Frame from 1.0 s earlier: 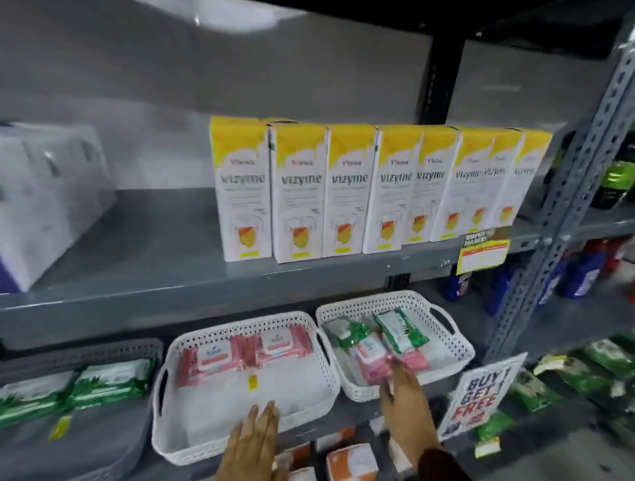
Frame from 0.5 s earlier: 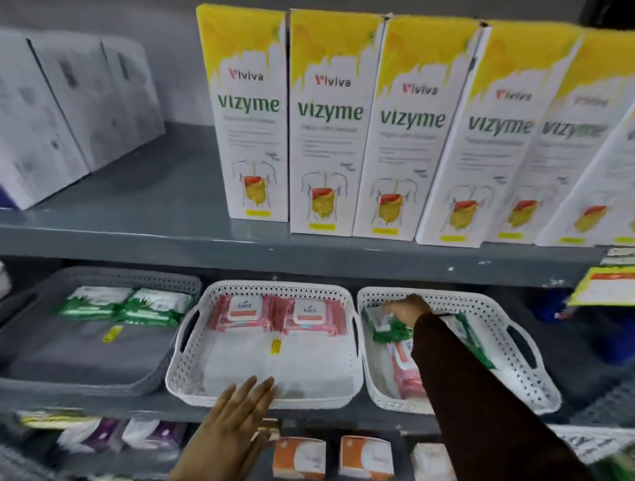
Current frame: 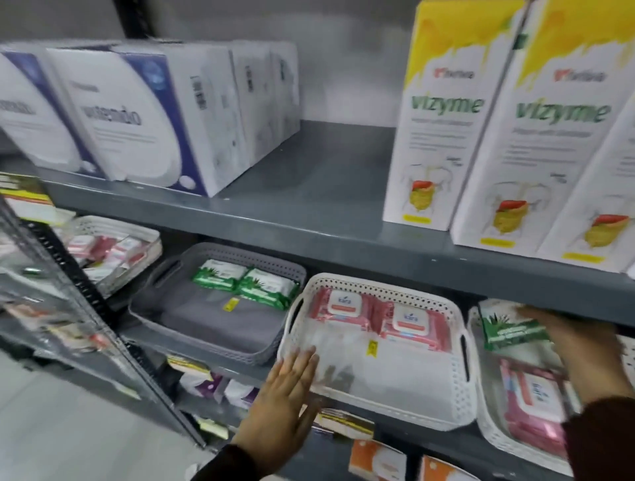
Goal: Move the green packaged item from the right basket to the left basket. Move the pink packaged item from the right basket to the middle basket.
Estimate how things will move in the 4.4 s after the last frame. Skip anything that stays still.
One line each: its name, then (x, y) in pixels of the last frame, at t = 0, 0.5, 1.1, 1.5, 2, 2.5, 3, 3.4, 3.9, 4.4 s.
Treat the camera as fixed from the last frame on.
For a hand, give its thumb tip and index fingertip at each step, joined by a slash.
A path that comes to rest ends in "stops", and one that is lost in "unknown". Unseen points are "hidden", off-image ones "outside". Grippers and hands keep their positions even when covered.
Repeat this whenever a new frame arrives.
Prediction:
green wipes pack: (512, 325) (240, 295) (246, 299) stops
green wipes pack: (595, 386) (595, 386) (595, 386) (595, 386) (585, 388) (396, 312) (200, 282) (191, 292) stops
pink Kara wipes pack: (536, 405) (536, 405) (536, 405) (536, 405) (536, 405) (536, 405) (536, 405) (536, 405) (516, 392) (511, 342)
left hand: (319, 399)/(317, 354) (217, 374)/(223, 348) (249, 382)/(258, 342) (371, 428)/(372, 400) (435, 444)/(433, 413) (288, 372)/(293, 339) (182, 358)/(193, 336) (207, 361)/(223, 336) (339, 417)/(349, 395) (365, 429)/(372, 395)
right hand: (507, 313)/(527, 311) (238, 301)/(257, 282) (264, 291)/(272, 277) (516, 385)/(528, 377) (580, 383)/(610, 398) (399, 295)/(410, 290) (198, 290)/(213, 280) (232, 304)/(236, 284) (507, 398)/(541, 408) (492, 370)/(521, 356)

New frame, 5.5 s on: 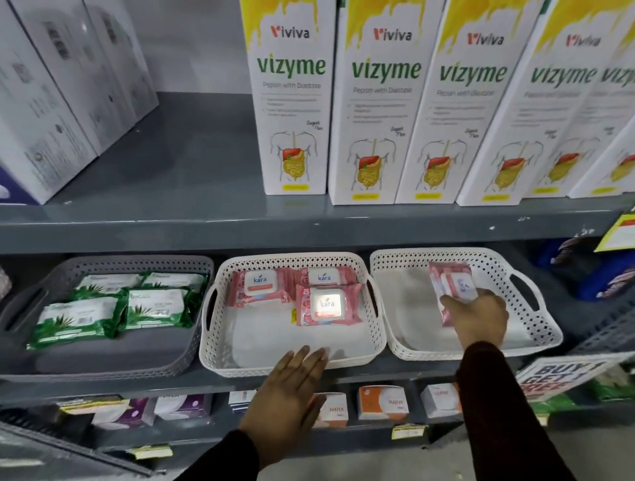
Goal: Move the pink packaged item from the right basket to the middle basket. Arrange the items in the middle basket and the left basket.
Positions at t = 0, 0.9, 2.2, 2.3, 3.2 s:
green wipes pack: (157, 307) (157, 307) (143, 309) (156, 308) (155, 321)
pink Kara wipes pack: (328, 304) (321, 302) (313, 319) stops
pink Kara wipes pack: (454, 291) (255, 305) (256, 327) stops
left hand: (324, 392)/(325, 354) (273, 323)/(269, 284) (83, 326)/(87, 293) (82, 328)/(86, 293) (82, 329)/(84, 298)
right hand: (440, 298)/(461, 302) (294, 324)/(318, 280) (128, 323)/(121, 289) (127, 328)/(127, 291) (116, 337)/(129, 299)

